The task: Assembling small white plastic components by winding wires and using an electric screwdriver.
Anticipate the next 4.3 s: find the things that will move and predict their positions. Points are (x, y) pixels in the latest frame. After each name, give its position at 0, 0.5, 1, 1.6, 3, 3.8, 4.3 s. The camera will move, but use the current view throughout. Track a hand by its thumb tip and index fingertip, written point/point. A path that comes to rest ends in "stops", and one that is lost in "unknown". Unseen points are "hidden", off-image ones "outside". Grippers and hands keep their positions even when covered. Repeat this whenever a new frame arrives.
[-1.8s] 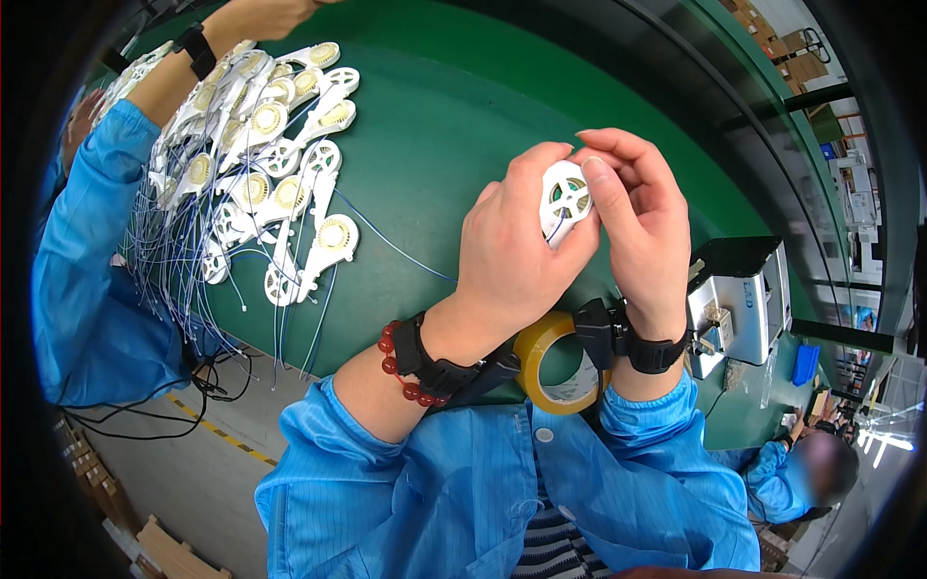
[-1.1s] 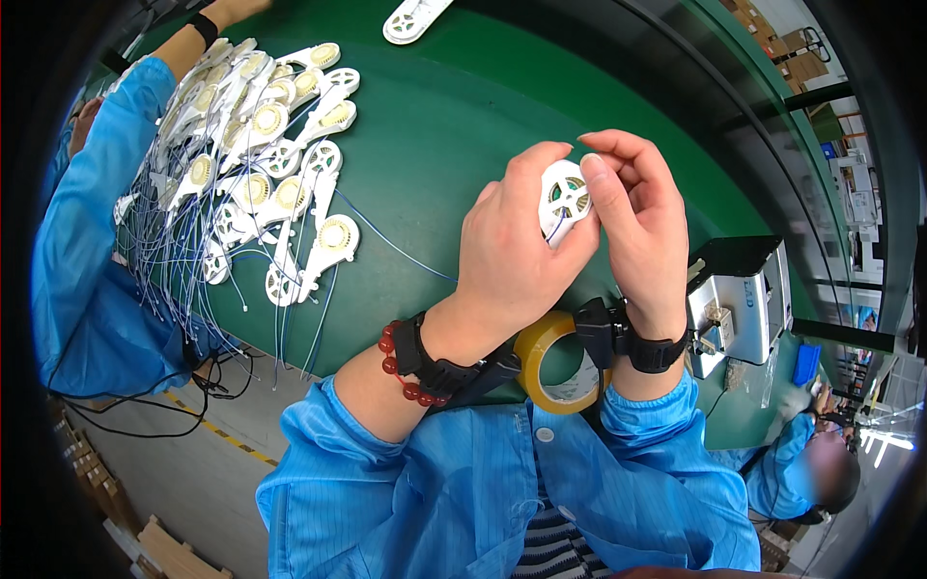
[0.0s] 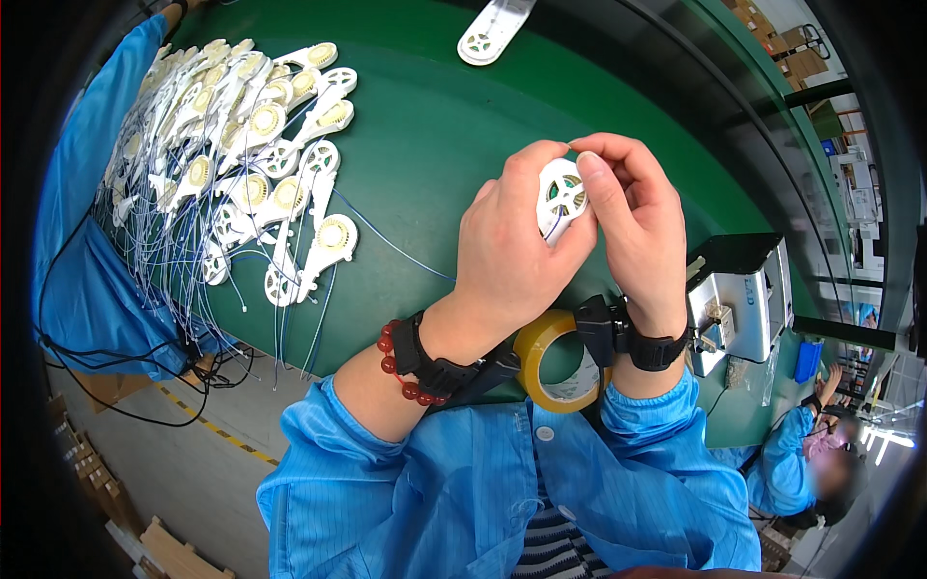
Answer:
white curved plastic housing with wheel and blue wire: (559, 200) (561, 200) (551, 194) (490, 142) (457, 286) (550, 356) (535, 367)
black electric screwdriver: hidden hidden hidden hidden (659, 368) (724, 427) (727, 437)
left hand: (587, 211)/(557, 149) (587, 210)/(561, 149) (580, 205)/(553, 146) (513, 136)/(495, 111) (447, 302)/(463, 215) (536, 388)/(560, 316) (514, 412)/(568, 320)
right hand: (582, 161)/(575, 147) (582, 163)/(575, 149) (572, 161)/(571, 145) (568, 131)/(593, 101) (631, 437)/(628, 401) (779, 470)/(784, 441) (687, 437)/(704, 398)

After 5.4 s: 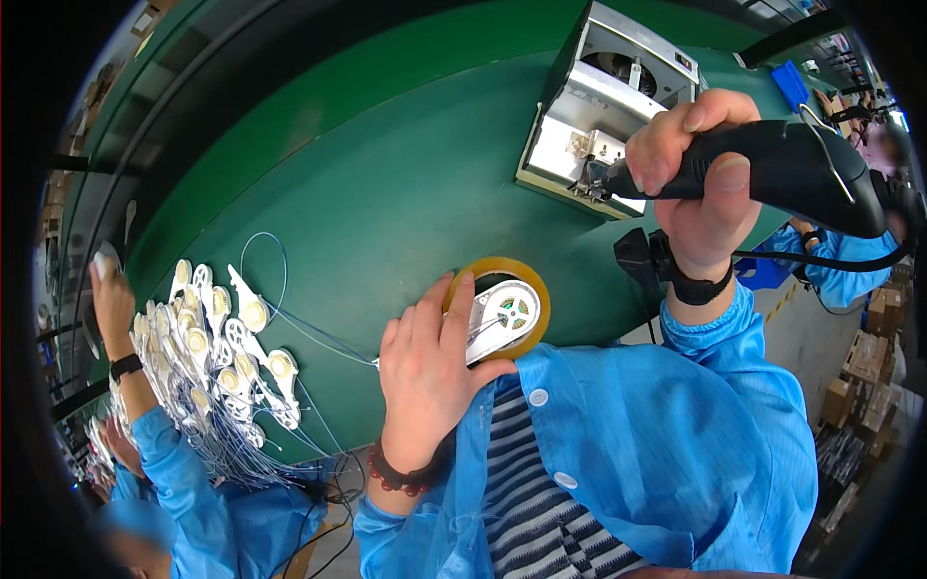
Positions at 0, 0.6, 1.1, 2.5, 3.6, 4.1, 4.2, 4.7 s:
black electric screwdriver: (753, 166) (738, 127) (669, 290) (598, 320) (689, 151) (727, 203) (718, 247) (617, 350)
right hand: (732, 176)/(699, 111) (691, 111)/(672, 101) (760, 426)/(666, 254) (596, 428)/(525, 285) (602, 150)/(635, 121) (775, 237)/(704, 143) (787, 316)/(707, 191) (624, 452)/(586, 320)

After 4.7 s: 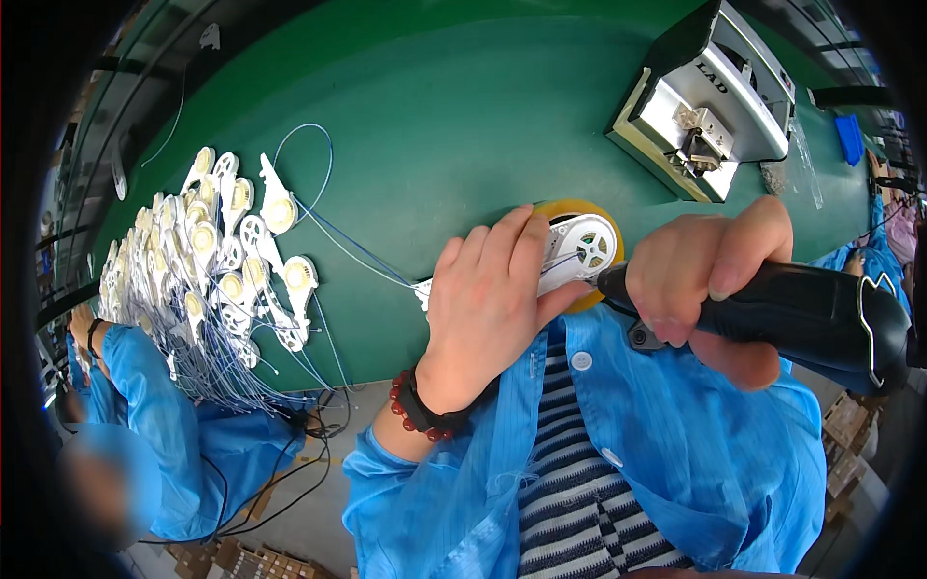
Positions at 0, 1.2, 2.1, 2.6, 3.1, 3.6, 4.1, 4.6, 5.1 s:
white curved plastic housing with wheel and blue wire: (539, 261) (543, 255) (551, 257) (554, 255) (547, 250) (543, 248) (547, 248) (556, 243) (437, 105)
black electric screwdriver: (760, 307) (752, 366) (830, 187) (817, 166) (765, 326) (730, 326) (722, 343) (761, 354) (742, 250)
left hand: (573, 289)/(536, 233) (572, 285)/(541, 216) (590, 290)/(557, 225) (586, 291)/(546, 257) (573, 288)/(541, 255) (563, 290)/(543, 252) (568, 285)/(550, 254) (574, 285)/(555, 247) (424, 138)/(443, 101)
right hand: (737, 417)/(729, 273) (679, 453)/(694, 333) (833, 187)/(810, 133) (816, 160)/(790, 119) (781, 445)/(761, 285) (700, 424)/(674, 273) (615, 425)/(644, 308) (725, 436)/(744, 336) (693, 250)/(701, 205)

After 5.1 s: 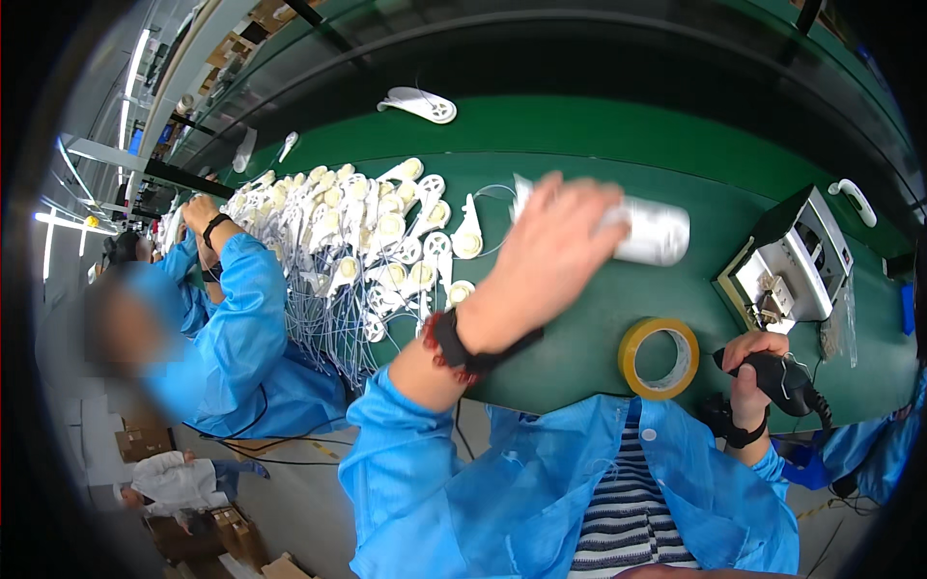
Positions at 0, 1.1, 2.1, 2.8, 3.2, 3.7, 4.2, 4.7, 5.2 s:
white curved plastic housing with wheel and blue wire: (616, 227) (771, 202) stops
black electric screwdriver: (775, 379) (778, 381) (849, 352) (849, 320) (806, 365) (776, 374) (774, 386) (768, 364) (765, 357)
white curved plastic housing with wheel and blue wire: (419, 103) (465, 118) (622, 369) (641, 358) stops
left hand: (603, 246)/(624, 228) (475, 119)/(471, 120) (611, 391)/(641, 355) (642, 389)/(649, 334) (649, 390)/(653, 333) (652, 373)/(663, 355) (653, 371)/(659, 357) (654, 377)/(656, 332) (655, 376)/(655, 332)
right hand: (741, 371)/(756, 344) (743, 371)/(754, 348) (829, 336)/(837, 312) (819, 294)/(819, 287) (825, 395)/(806, 328) (804, 438)/(784, 353) (787, 450)/(775, 365) (759, 398)/(753, 326) (723, 375)/(730, 317)

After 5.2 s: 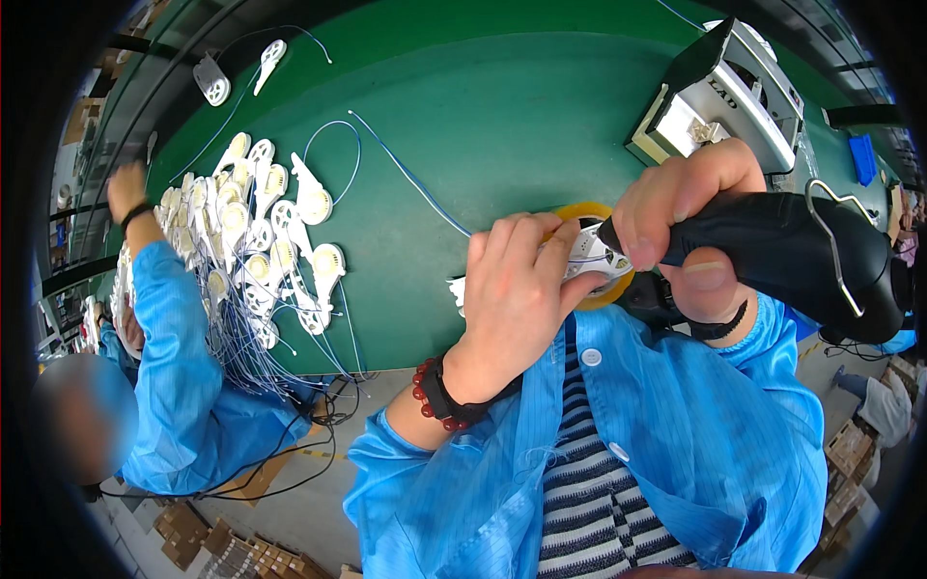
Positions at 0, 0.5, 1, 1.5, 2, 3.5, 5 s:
black electric screwdriver: (753, 246) (785, 241) (832, 186) (825, 174) (807, 253) (771, 324) (768, 367)
right hand: (693, 291)/(675, 188) (769, 282)/(729, 182) (833, 169)/(821, 141) (813, 144)/(801, 138) (842, 301)/(806, 205) (783, 431)/(785, 304) (788, 503)/(821, 407)

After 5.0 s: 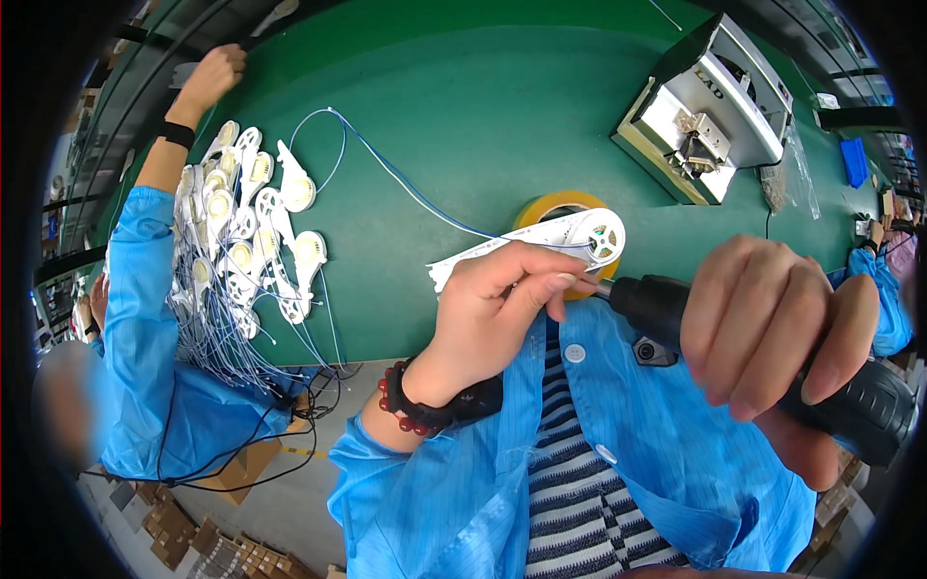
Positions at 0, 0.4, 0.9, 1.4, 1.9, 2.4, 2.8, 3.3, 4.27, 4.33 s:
black electric screwdriver: (760, 347) (756, 347) (756, 337) (756, 319) (752, 301) (739, 303) (730, 309) (759, 318) (805, 163) (805, 160)
left hand: (558, 272)/(577, 268) (551, 254)/(575, 254) (554, 268)/(585, 279) (569, 285)/(593, 261) (559, 293)/(551, 217) stops
right hand: (786, 495)/(820, 386) (769, 514)/(821, 401) (789, 512)/(842, 403) (815, 473)/(849, 362) (757, 407)/(741, 275) (734, 398)/(716, 271) (706, 406)/(705, 283) (744, 420)/(747, 305) (817, 152)/(798, 121) (813, 144)/(794, 118)

